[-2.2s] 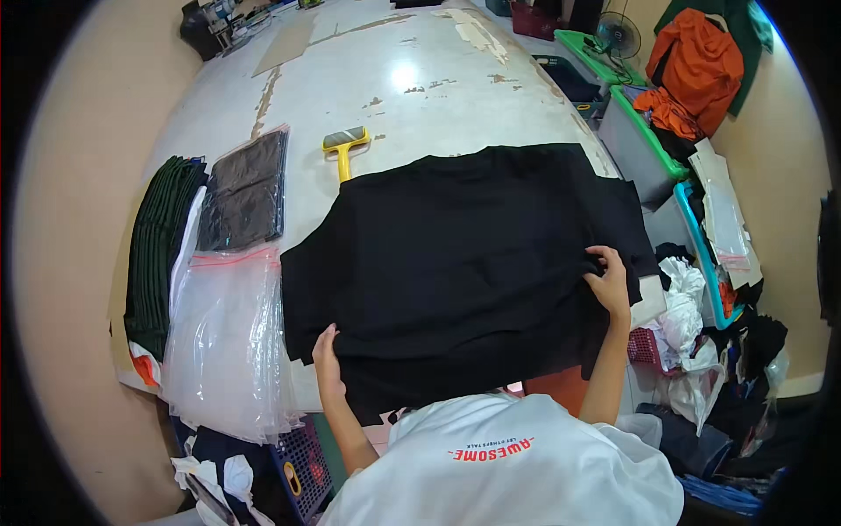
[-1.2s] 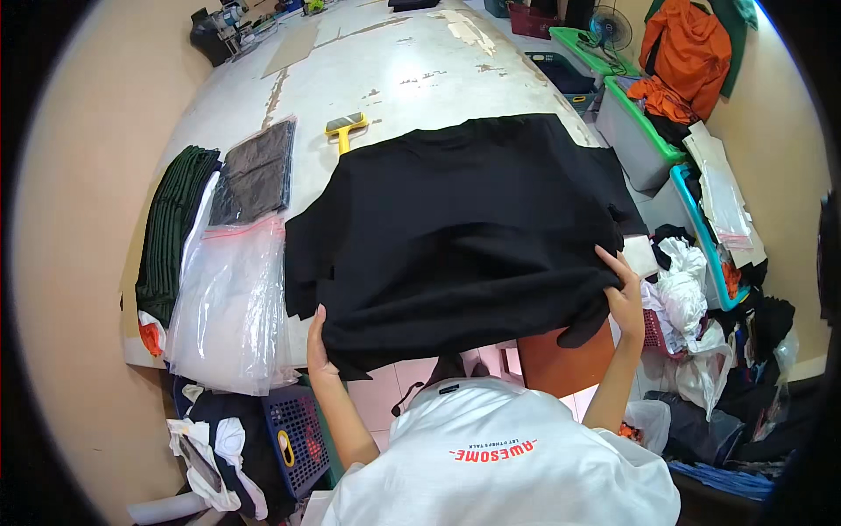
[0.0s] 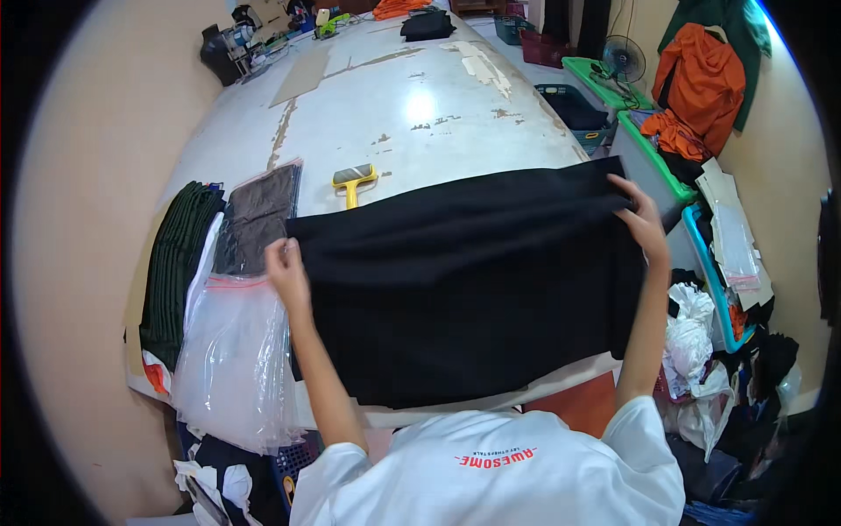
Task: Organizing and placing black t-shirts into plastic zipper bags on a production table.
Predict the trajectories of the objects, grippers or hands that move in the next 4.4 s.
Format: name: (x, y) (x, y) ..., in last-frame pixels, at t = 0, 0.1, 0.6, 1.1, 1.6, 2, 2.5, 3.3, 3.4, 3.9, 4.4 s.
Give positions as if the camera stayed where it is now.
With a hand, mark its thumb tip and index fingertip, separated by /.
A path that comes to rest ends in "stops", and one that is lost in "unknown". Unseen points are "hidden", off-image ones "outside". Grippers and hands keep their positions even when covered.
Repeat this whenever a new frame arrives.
black t-shirt: (463, 287) (469, 295) (461, 288) (465, 290) (469, 293) (481, 331) (503, 413) (483, 340) (482, 338) (489, 375) (498, 459)
left hand: (292, 241)/(287, 240) (335, 240)/(329, 243) (328, 240)/(325, 243) (340, 232)/(324, 232) (328, 271)/(328, 255) (257, 372)/(246, 361) (299, 487)/(310, 460) (335, 382)/(338, 384) (338, 382)/(341, 384) (370, 488)/(351, 463) outside
right hand: (615, 210)/(611, 177) (579, 208)/(581, 189) (576, 212)/(580, 190) (572, 207)/(573, 190) (600, 218)/(603, 222) (668, 320)/(691, 291) (712, 423)/(699, 422) (633, 323)/(633, 326) (632, 322)/(632, 327) (636, 429)/(639, 408) (697, 460)/(700, 448)

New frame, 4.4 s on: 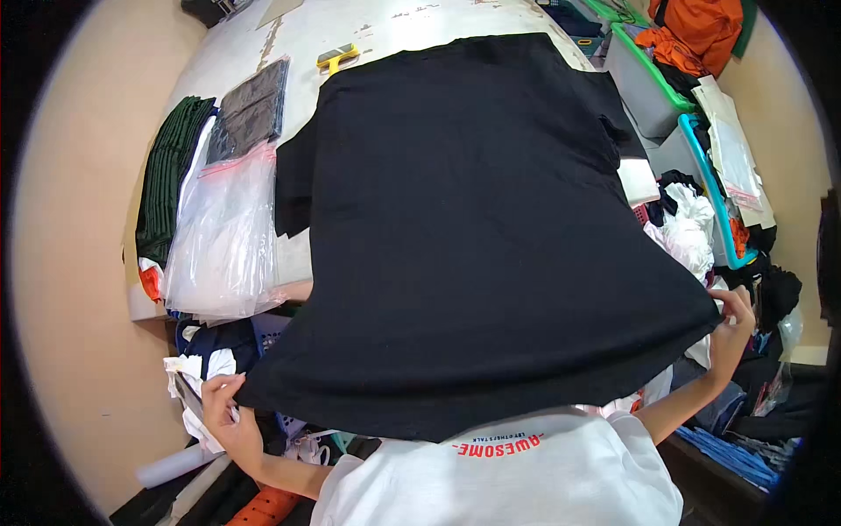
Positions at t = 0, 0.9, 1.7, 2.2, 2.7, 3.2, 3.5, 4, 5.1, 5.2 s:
black t-shirt: (467, 237) (458, 179) (439, 111) (446, 134) (452, 137) (459, 129) (457, 121) (460, 133) (452, 133) (450, 135)
left hand: (247, 397)/(241, 377) (216, 343)/(203, 325) (264, 113)/(266, 120) (298, 105)/(300, 112) (306, 104)/(307, 110) (281, 164)/(284, 164) (255, 154)/(257, 151) (285, 171)/(280, 160) (328, 192)/(316, 184) (328, 195)/(316, 187)
right hand: (716, 313)/(717, 295) (743, 264)/(745, 248) (604, 33)/(605, 40) (568, 45)/(568, 51) (582, 59)/(583, 68) (627, 100)/(625, 96) (639, 72)/(640, 72) (618, 110)/(626, 95) (612, 144)/(616, 134) (608, 145)/(613, 139)

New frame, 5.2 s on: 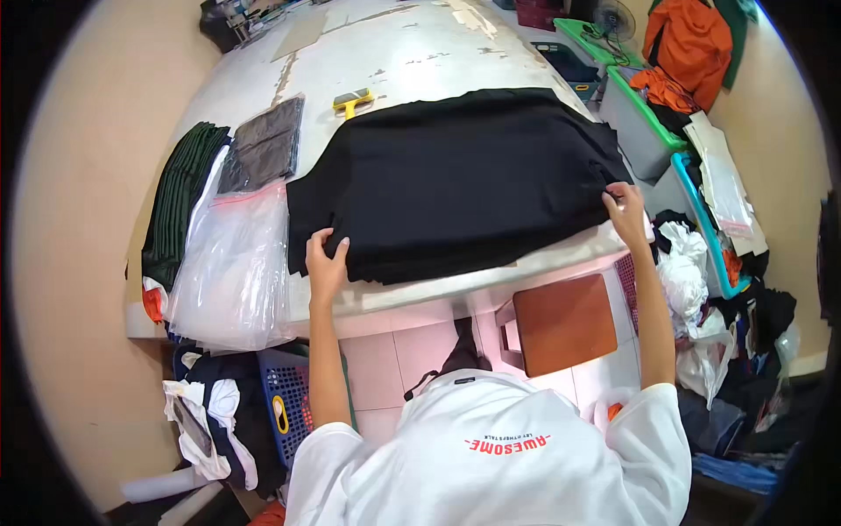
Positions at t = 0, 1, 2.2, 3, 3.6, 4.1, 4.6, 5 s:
black t-shirt: (463, 187) (466, 181) (461, 177) (475, 178) (485, 172) (496, 168) (501, 170) (506, 170)
left hand: (344, 238)/(332, 230) (370, 220)/(350, 199) (414, 108)/(403, 128) (412, 107)/(404, 126) (479, 123)/(469, 105) (582, 162)/(585, 162) (603, 185)/(599, 160) (608, 186)/(619, 158)
right hand: (607, 195)/(611, 188) (582, 194)/(588, 179) (505, 94)/(519, 104) (603, 131)/(610, 128) (580, 143)/(583, 135) (581, 138)/(584, 129) (628, 170)/(628, 169) (629, 182)/(627, 183)

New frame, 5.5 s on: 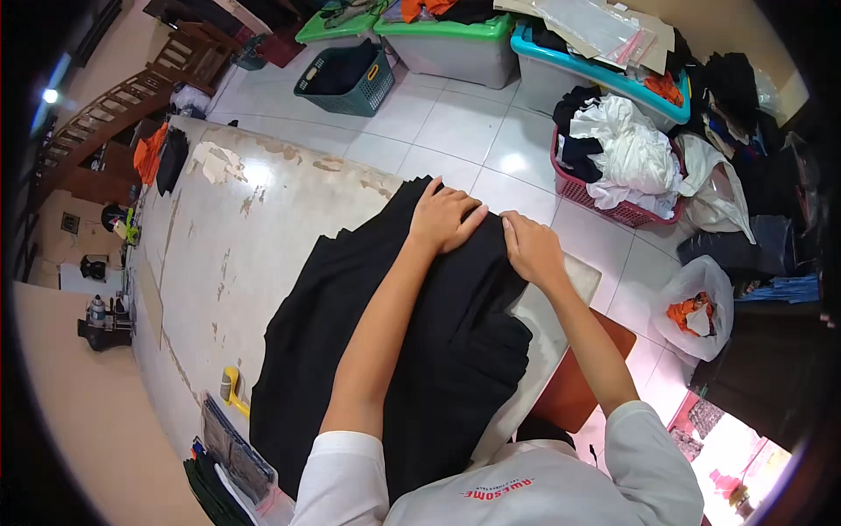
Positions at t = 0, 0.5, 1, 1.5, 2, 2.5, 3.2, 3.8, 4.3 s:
black t-shirt: (388, 348) (387, 347) (385, 365) (366, 373) (357, 406) (345, 430) stops
left hand: (484, 212)/(475, 205) (511, 188)/(479, 185) (478, 272)/(412, 221) (470, 196)/(408, 167) (464, 394)/(412, 366) (473, 501)/(454, 463) (368, 506)/(337, 496) (252, 461)/(252, 455) (252, 443)/(245, 444)
right hand: (508, 223)/(509, 221) (511, 224)/(512, 222) (511, 221)/(512, 219) (513, 217)/(515, 214) (510, 210)/(513, 204) (498, 185)/(495, 173) (318, 493)/(303, 479) (311, 482)/(305, 470) (299, 484)/(296, 476)

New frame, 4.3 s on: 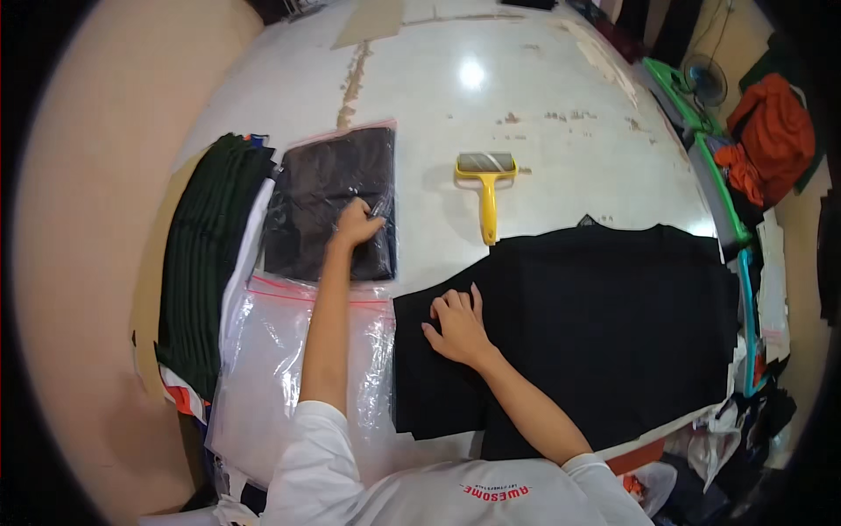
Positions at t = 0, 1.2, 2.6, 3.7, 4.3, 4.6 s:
zipper bag with dark folded shirt: (331, 204) (334, 203) (619, 381) (590, 348) (601, 319) (596, 313)
left hand: (387, 221)/(369, 209) (366, 198)/(365, 204) outside (555, 433)/(554, 418) (685, 304)/(671, 304) (668, 279)/(655, 284)
right hand: (430, 326)/(441, 316) (429, 328)/(437, 316) (643, 381)/(615, 375) (681, 275)/(658, 263) (671, 265)/(646, 265) (671, 269)/(648, 264)

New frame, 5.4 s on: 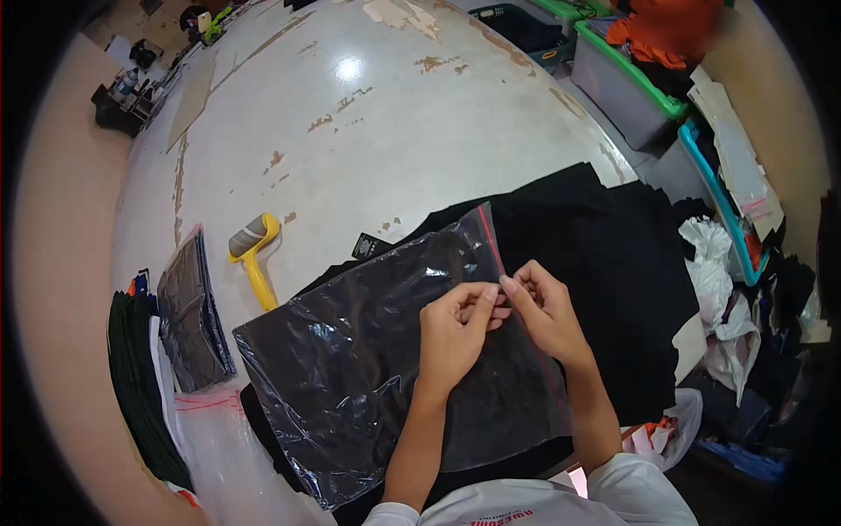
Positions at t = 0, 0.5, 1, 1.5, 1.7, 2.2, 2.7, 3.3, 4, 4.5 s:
zipper bag with dark folded shirt: (401, 358) (404, 362) (406, 359) (399, 369) (396, 373) (399, 371) (405, 372) (409, 370) (408, 373) (416, 372)
left hand: (492, 290)/(498, 287) (494, 291)/(492, 292) (490, 291)/(488, 296) (493, 287)/(494, 290) (487, 292)/(488, 295) (479, 267)/(457, 256) (495, 241)/(465, 213) (476, 235)/(472, 223) (472, 238)/(469, 225) (471, 239)/(473, 227)
right hand: (507, 283)/(513, 292) (506, 285)/(503, 301) (516, 328)/(522, 320) (503, 281)/(508, 281) (477, 242)/(486, 244) (473, 241)/(478, 247) (490, 233)/(483, 230) (493, 239)/(482, 234) (492, 238)/(482, 234) (502, 233)/(492, 231)

